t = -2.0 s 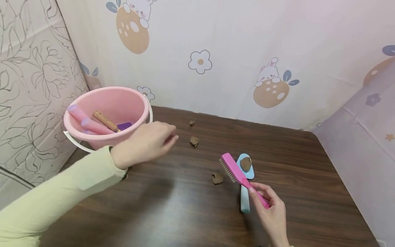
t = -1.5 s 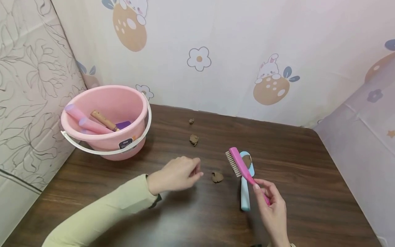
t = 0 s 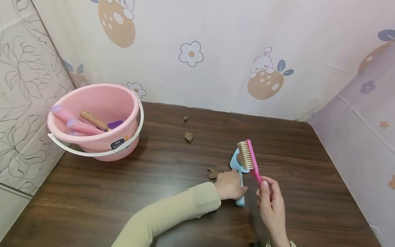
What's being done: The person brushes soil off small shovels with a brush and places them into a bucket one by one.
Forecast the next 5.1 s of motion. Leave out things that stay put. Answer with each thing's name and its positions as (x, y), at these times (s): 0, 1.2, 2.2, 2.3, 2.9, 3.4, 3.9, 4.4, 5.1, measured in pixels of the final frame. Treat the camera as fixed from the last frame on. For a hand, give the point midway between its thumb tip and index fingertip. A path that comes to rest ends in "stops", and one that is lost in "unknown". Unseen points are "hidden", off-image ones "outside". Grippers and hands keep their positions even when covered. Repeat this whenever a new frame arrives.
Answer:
pink brush: (254, 167) (238, 173) (227, 177) (228, 176) (237, 169) (249, 169) (220, 179) (226, 173) (256, 164)
light blue shovel: (240, 176) (209, 172) (206, 177) (207, 177) (207, 177) (206, 177) (206, 181) (209, 182) (208, 178)
flat brown soil clump: (240, 158) (216, 152) (217, 154) (219, 152) (226, 146) (262, 170) stops
left hand: (247, 185) (216, 185) (213, 190) (213, 191) (212, 192) stops
right hand: (269, 182) (256, 186) (244, 188) (245, 187) (253, 181) (265, 182) (238, 190) (242, 185) (271, 178)

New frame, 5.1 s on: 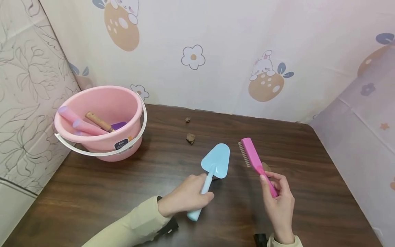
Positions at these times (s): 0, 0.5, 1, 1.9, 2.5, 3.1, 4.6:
pink brush: (257, 165) (234, 174) (227, 175) (244, 172) (242, 174) stops
light blue shovel: (210, 177) (210, 177) (211, 181) (200, 172) (185, 162) (159, 137) (94, 103)
left hand: (214, 194) (213, 194) (215, 196) (204, 188) (190, 177) (163, 153) (91, 116)
right hand: (272, 178) (251, 187) (244, 187) (260, 184) (258, 185) (256, 183) (254, 183)

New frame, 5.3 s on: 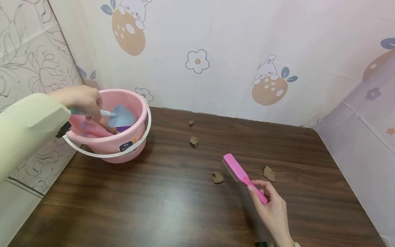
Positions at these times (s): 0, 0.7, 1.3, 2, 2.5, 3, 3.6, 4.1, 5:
light blue shovel: (106, 114) (110, 122) (112, 124) (108, 125) (102, 129) stops
left hand: (99, 116) (109, 124) (112, 125) (108, 122) (106, 117) (111, 110) (124, 110) (162, 127) (187, 163)

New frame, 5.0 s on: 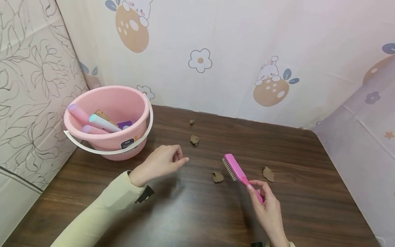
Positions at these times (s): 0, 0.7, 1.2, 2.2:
left hand: (190, 162) (195, 169) (197, 170) (197, 172)
right hand: (256, 186) (255, 189) (255, 187) (246, 193)

